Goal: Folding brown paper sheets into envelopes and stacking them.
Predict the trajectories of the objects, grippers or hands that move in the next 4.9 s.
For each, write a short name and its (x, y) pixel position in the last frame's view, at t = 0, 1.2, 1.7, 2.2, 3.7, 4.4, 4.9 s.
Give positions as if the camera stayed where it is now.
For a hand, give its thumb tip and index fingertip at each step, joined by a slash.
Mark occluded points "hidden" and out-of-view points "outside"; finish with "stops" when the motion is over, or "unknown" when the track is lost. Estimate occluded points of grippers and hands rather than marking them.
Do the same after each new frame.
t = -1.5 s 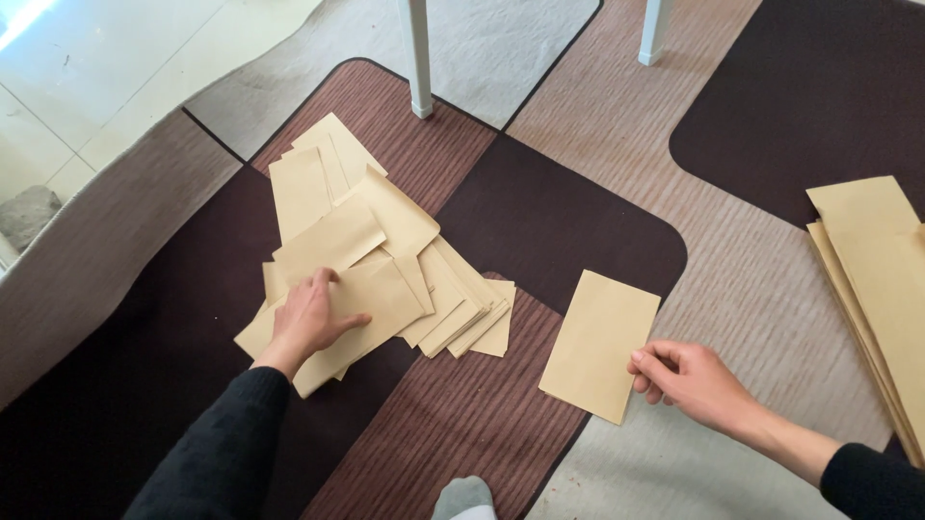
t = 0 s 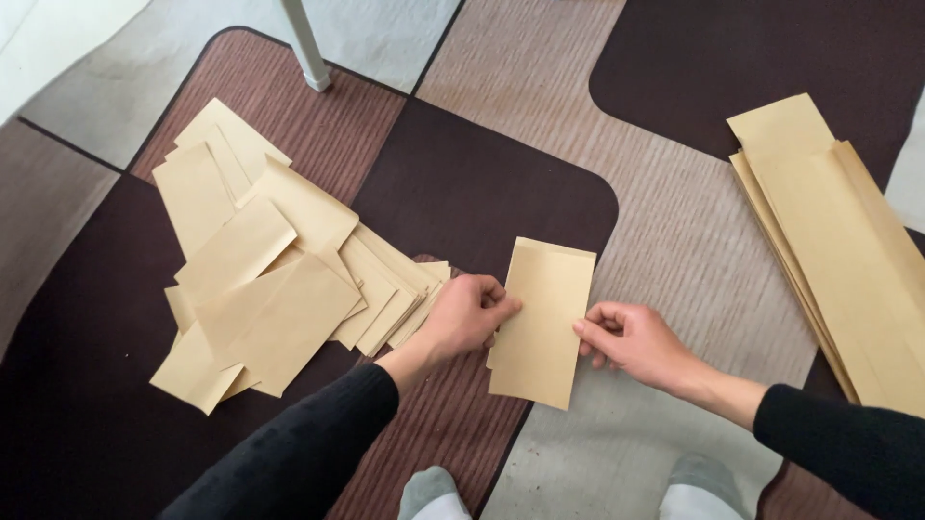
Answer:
brown paper envelope: (298, 325) (298, 325) (298, 325) (297, 325) (544, 316) (545, 311) (534, 314)
left hand: (512, 306)/(503, 313) (516, 293)/(497, 298) (319, 298)/(297, 266) (303, 317)/(265, 279) (512, 306)/(498, 314) (515, 307)/(500, 313) (477, 299)/(469, 304)
right hand: (581, 325)/(581, 338) (577, 314)/(589, 332) (575, 313)/(577, 335) (567, 327)/(567, 347) (579, 319)/(587, 336) (575, 318)/(591, 337) (592, 310)/(600, 332)

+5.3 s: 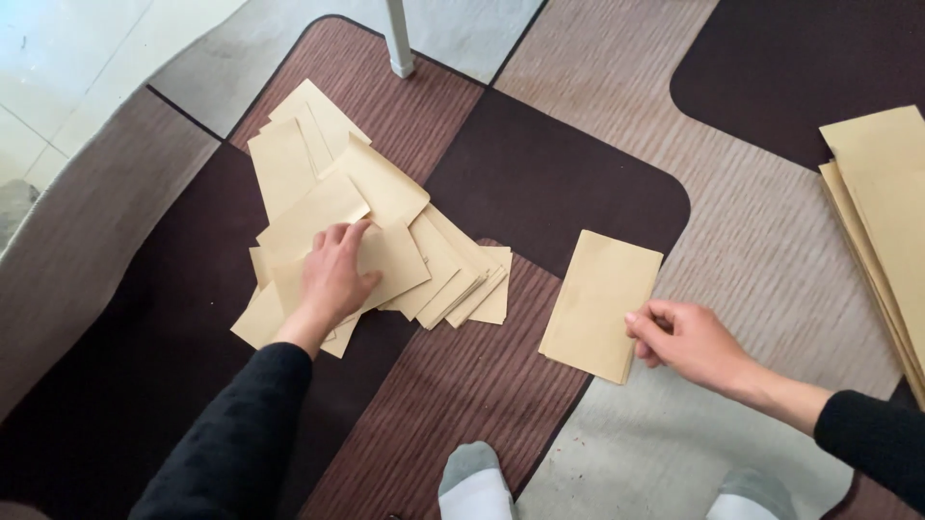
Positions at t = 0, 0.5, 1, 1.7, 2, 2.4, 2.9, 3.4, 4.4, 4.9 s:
brown paper envelope: (332, 270) (318, 273) (506, 283) (597, 322) (612, 309) (612, 307) (612, 306) (600, 303) (600, 303) hidden
brown paper envelope: (395, 267) (395, 267) (395, 267) (395, 267) (395, 267) (395, 267) (395, 267) (395, 267) (579, 319) (604, 315)
left hand: (379, 276)/(369, 222) (358, 263)/(350, 253) (491, 222)/(488, 221) (575, 306)/(556, 309) (591, 294)/(570, 298) (592, 289)/(571, 294) (589, 292)/(564, 295) (454, 256)/(446, 241) (597, 288)/(581, 303) (574, 312)/(554, 319)
right hand: (635, 320)/(637, 342) (631, 329)/(629, 349) (606, 316)/(600, 313) (632, 331)/(637, 351) (646, 320)/(655, 341) (647, 319)/(653, 339) (646, 319)/(657, 342) (643, 312)/(642, 337) (607, 336)/(609, 344) (636, 327)/(641, 345)

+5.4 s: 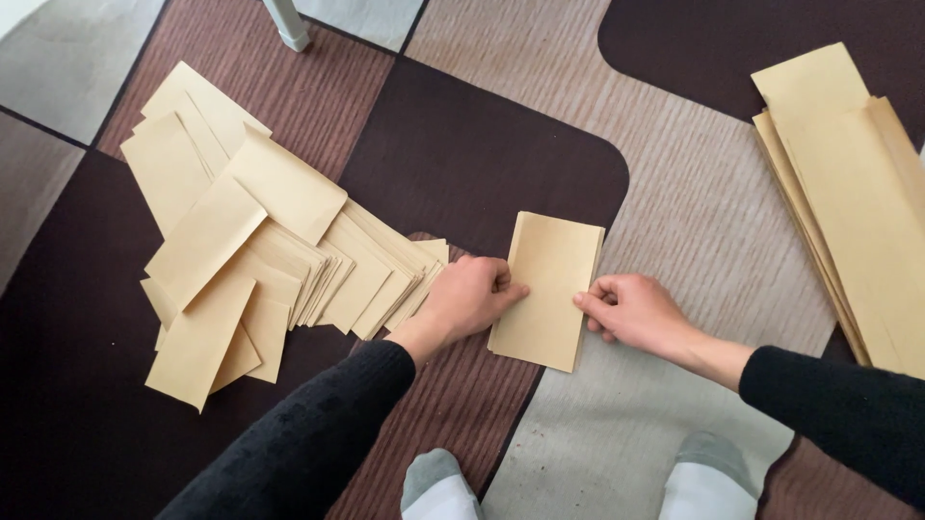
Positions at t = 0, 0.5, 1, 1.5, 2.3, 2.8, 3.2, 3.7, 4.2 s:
brown paper envelope: (205, 241) (205, 241) (205, 241) (212, 254) (314, 251) (533, 293) (532, 297) (544, 297) (541, 293)
left hand: (519, 295)/(498, 301) (519, 298)/(492, 304) (434, 279)/(419, 288) (244, 290)/(201, 242) (330, 267)/(338, 246) (493, 355)/(542, 344) (497, 308)/(493, 294) (505, 298)/(494, 305) (505, 296)/(489, 303)
right hand: (580, 302)/(589, 320) (576, 307)/(595, 326) (584, 288)/(588, 316) (561, 301)/(560, 326) (560, 295)/(557, 313) (567, 308)/(567, 303) (567, 316)/(567, 312) (575, 308)/(584, 329) (573, 309)/(584, 330)

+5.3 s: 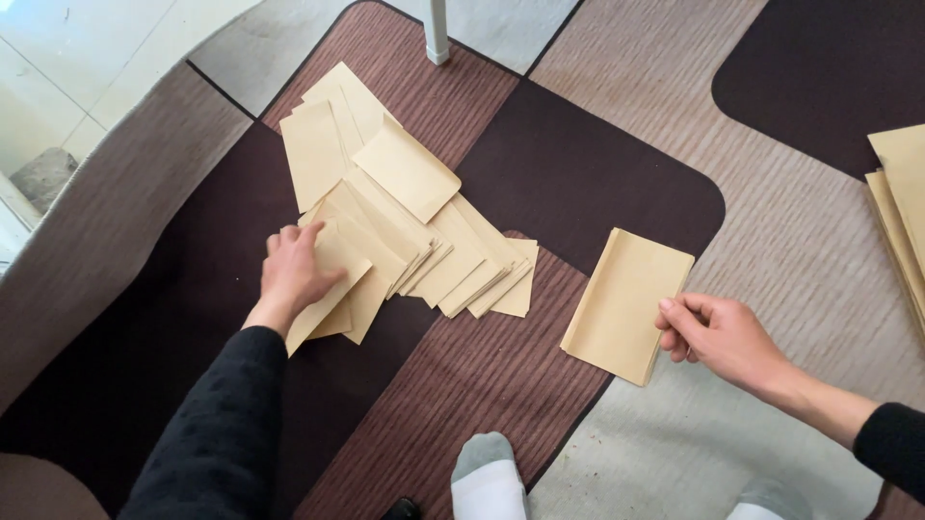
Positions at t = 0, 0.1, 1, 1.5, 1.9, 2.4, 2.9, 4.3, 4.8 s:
brown paper envelope: (318, 286) (317, 289) (583, 193) (659, 287) (654, 299) (659, 276) (665, 265) (675, 307) (675, 307)
brown paper envelope: (406, 169) (406, 169) (406, 169) (406, 169) (406, 169) (406, 169) (406, 169) (458, 193) (519, 208)
left hand: (341, 271)/(323, 223) (339, 287)/(306, 230) (533, 213)/(515, 195) (609, 301)/(591, 289) (602, 314)/(584, 318) (601, 295)/(587, 301) (598, 297)/(581, 299) (469, 202)/(479, 149) (522, 176)/(515, 175)
right hand: (667, 309)/(660, 335) (667, 310)/(660, 336) (633, 306)/(617, 297) (667, 310)/(665, 328) (674, 315)/(677, 338) (674, 311)/(681, 334) (672, 310)/(684, 334) (676, 294)/(670, 326) (670, 264)/(663, 271)

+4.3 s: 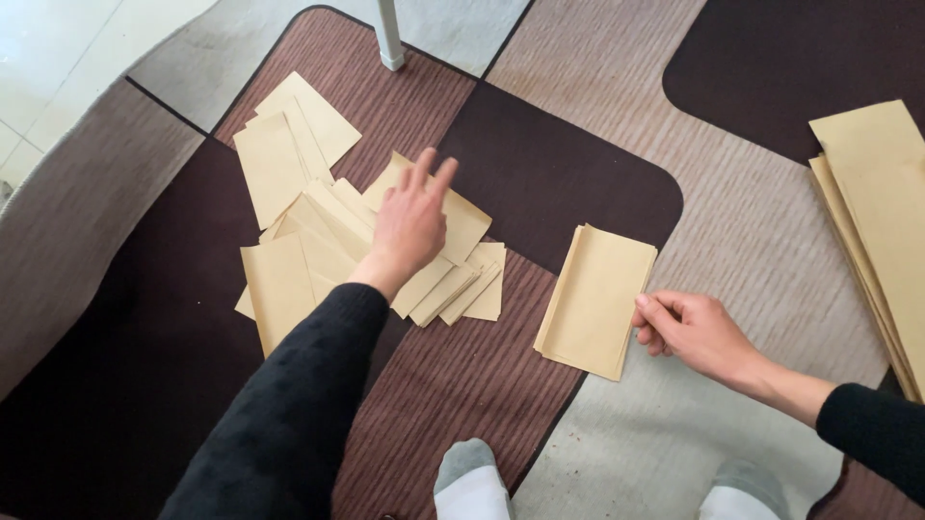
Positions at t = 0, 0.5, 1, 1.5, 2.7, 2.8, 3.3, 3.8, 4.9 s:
brown paper envelope: (428, 209) (489, 222) (577, 282) (617, 262) (624, 271) (615, 282) (630, 329) (595, 309) (604, 304)
left hand: (438, 218)/(445, 166) (488, 192)/(481, 191) (597, 210)/(573, 260) (586, 232)/(561, 253) (596, 226)/(589, 225) (624, 222)/(610, 242) (663, 207)/(647, 274) (591, 250)/(575, 283) (588, 278)/(566, 286)
right hand: (642, 299)/(638, 331) (633, 272)/(628, 278) (626, 228)/(611, 250) (693, 185)/(673, 205) (685, 180)/(672, 217) (663, 190)/(654, 231) (717, 149)/(682, 234) (662, 267)/(642, 301) (651, 289)/(656, 312)

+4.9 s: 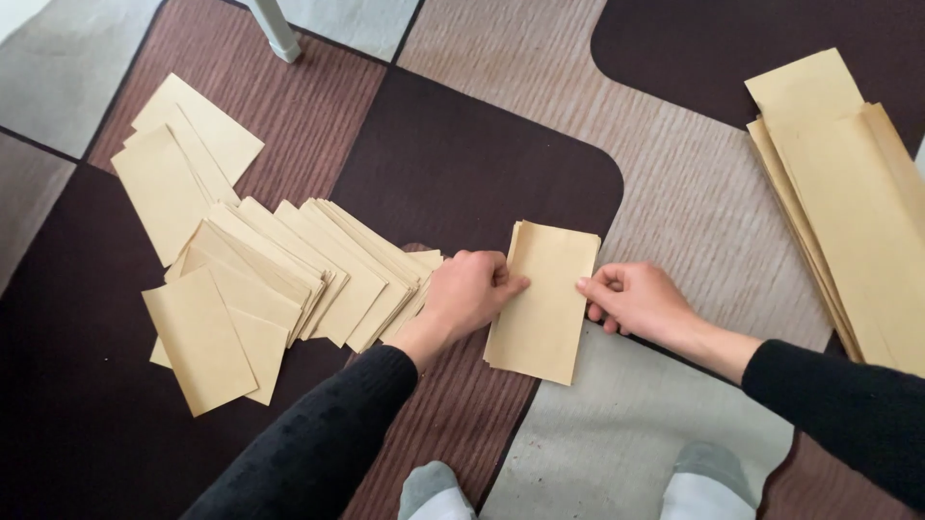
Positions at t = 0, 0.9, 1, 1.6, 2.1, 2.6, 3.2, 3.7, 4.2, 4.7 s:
brown paper envelope: (199, 341) (199, 341) (199, 341) (204, 356) (392, 250) (516, 326) (530, 293) (520, 275) (523, 349) (584, 321)
left hand: (519, 283)/(498, 294) (458, 286)/(449, 296) (405, 291)/(404, 292) (179, 373)/(157, 378) (352, 265)/(343, 268) (476, 310)/(480, 314) (431, 281)/(434, 304) (409, 253)/(416, 275) (539, 278)/(516, 291) (534, 334)/(522, 335)
right hand: (584, 285)/(593, 306) (601, 275)/(602, 311) (602, 270)/(599, 307) (580, 293)/(572, 322) (547, 289)/(564, 252) (552, 263)/(545, 258) (608, 177)/(575, 209) (592, 150)/(571, 191) (529, 212)/(547, 265) (611, 154)/(598, 216)

